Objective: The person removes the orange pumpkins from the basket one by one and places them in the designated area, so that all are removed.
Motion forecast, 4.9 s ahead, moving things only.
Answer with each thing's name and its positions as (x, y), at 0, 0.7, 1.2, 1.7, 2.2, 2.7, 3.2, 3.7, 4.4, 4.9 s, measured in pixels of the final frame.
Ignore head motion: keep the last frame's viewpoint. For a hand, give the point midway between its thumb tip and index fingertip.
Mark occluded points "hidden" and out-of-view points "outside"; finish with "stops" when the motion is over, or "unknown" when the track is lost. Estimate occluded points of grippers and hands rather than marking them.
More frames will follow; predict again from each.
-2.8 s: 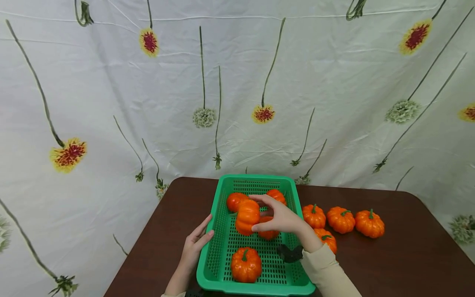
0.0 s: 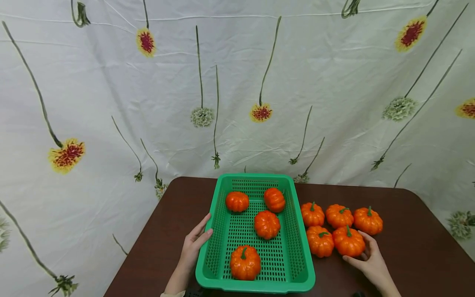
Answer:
orange pumpkin: (245, 263) (245, 263) (245, 263) (245, 263) (245, 263) (245, 263) (245, 263) (245, 264) (245, 264) (240, 250)
right hand: (342, 242) (342, 238) (332, 210) (290, 199) (253, 213) (232, 234) (231, 243) (234, 256) (237, 256) (234, 242)

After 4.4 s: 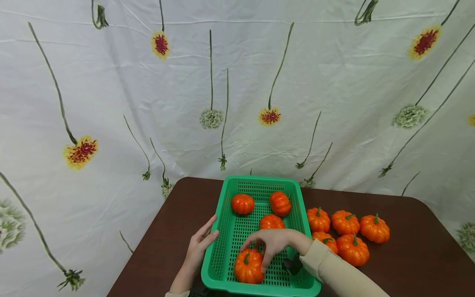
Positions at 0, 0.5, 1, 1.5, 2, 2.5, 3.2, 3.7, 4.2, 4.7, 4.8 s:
orange pumpkin: (249, 266) (245, 252) (255, 236) (283, 224) (312, 220) (335, 222) (365, 227) (381, 235) (389, 246) (388, 251) (388, 252)
right hand: (242, 258) (240, 244) (252, 228) (280, 220) (309, 217) (333, 220) (361, 225) (378, 236) (386, 244) (385, 248) (385, 249)

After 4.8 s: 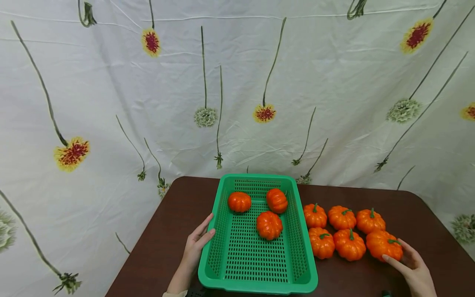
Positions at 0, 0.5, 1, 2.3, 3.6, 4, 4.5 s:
right hand: (381, 243) (379, 245) (385, 239) (297, 199) (248, 210) (250, 211) (253, 216)

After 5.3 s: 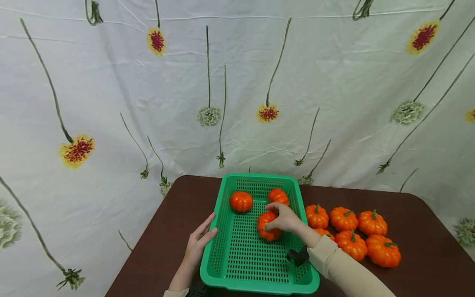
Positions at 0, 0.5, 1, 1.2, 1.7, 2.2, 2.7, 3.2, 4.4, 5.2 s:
orange pumpkin: (269, 226) (267, 219) (273, 213) (279, 212) (299, 214) (320, 228) (333, 250) (338, 267) (332, 277) (332, 277)
right hand: (255, 217) (255, 209) (264, 204) (272, 202) (294, 205) (316, 220) (330, 244) (332, 264) (324, 278) (322, 226)

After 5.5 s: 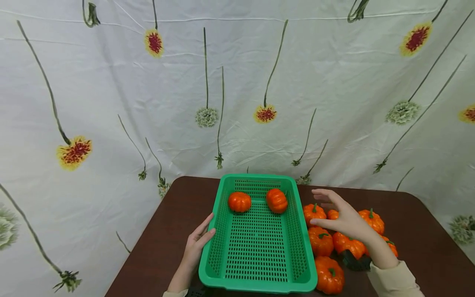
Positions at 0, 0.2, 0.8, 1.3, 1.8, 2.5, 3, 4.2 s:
orange pumpkin: (277, 201) (277, 201) (277, 201) (277, 201) (276, 197) (271, 195) (273, 178) (358, 203)
right hand: (302, 204) (288, 195) (263, 179) (264, 180) (264, 190) (263, 189) (267, 171) (355, 199)

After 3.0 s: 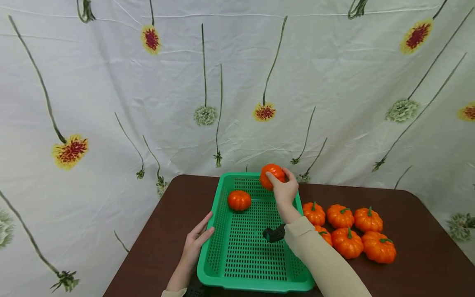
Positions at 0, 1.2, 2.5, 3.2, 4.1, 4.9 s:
orange pumpkin: (272, 177) (358, 203) (371, 275) (365, 279) (359, 279) (359, 279)
right hand: (266, 169) (354, 198) (365, 270) (353, 278) (360, 250) (304, 176)

